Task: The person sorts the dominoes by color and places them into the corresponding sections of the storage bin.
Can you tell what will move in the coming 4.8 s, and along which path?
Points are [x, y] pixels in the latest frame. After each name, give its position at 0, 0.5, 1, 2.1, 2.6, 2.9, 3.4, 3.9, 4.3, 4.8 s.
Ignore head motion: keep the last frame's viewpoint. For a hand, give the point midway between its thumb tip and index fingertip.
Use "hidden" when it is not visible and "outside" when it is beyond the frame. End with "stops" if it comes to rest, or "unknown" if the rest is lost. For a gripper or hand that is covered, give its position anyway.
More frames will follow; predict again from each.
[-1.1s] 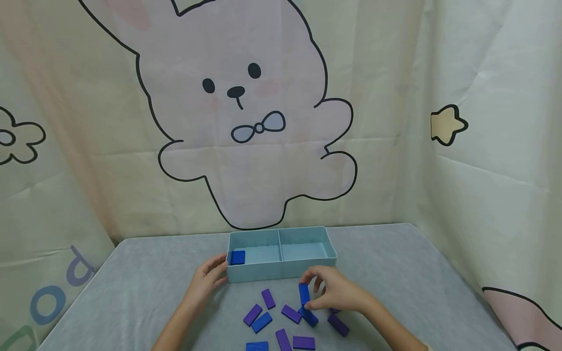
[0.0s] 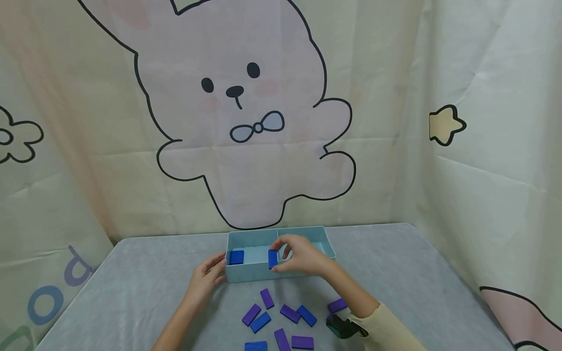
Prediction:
blue domino: [273, 259] [266, 252] [259, 246] [249, 251] [248, 255] stops
right hand: [275, 264] [268, 256] [261, 249] [251, 255] [249, 257] [249, 258] [249, 258] [248, 258] [248, 255] [249, 252]

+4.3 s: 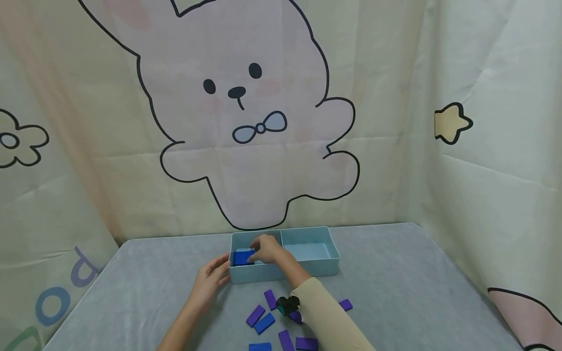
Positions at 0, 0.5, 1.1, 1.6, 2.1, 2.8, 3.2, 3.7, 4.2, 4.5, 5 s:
right hand: [252, 256] [253, 253] [258, 254] [266, 257] [282, 264] [301, 285] [307, 301] [309, 313] [313, 319] stops

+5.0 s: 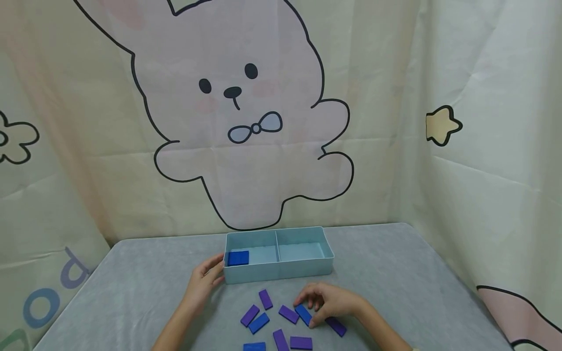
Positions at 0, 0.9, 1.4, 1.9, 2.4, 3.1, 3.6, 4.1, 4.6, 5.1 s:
blue domino: [304, 315] [304, 312] [302, 300] [295, 285] [285, 273] [271, 252] [260, 242] [255, 247] [251, 251] [252, 255]
right hand: [306, 318] [306, 315] [303, 303] [297, 290] [287, 276] [272, 255] [260, 245] [255, 249] [252, 253] [253, 258]

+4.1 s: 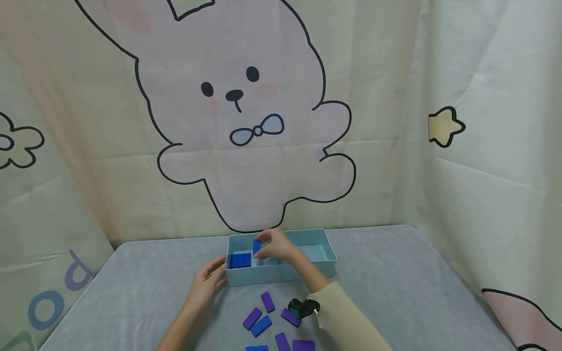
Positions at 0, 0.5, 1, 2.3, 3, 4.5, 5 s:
blue domino: [257, 249] [253, 253] [254, 257] stops
right hand: [257, 251] [254, 255] [255, 260] [256, 262] [257, 261] [258, 254] [259, 266]

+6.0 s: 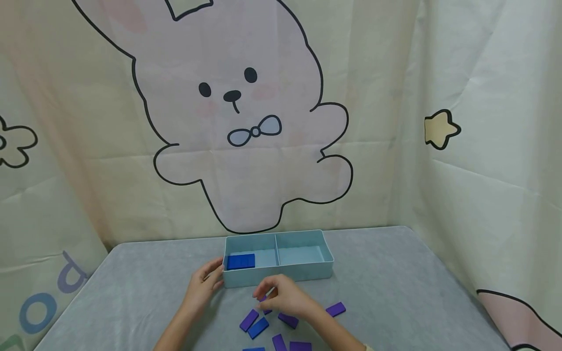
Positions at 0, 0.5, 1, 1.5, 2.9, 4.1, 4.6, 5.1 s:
blue domino: [258, 329] [258, 329] [257, 333] [257, 335] [259, 313] [266, 260] [269, 252] [264, 254]
right hand: [259, 306] [262, 319] [264, 330] [260, 336] [262, 316] [270, 265] [272, 257] [268, 258]

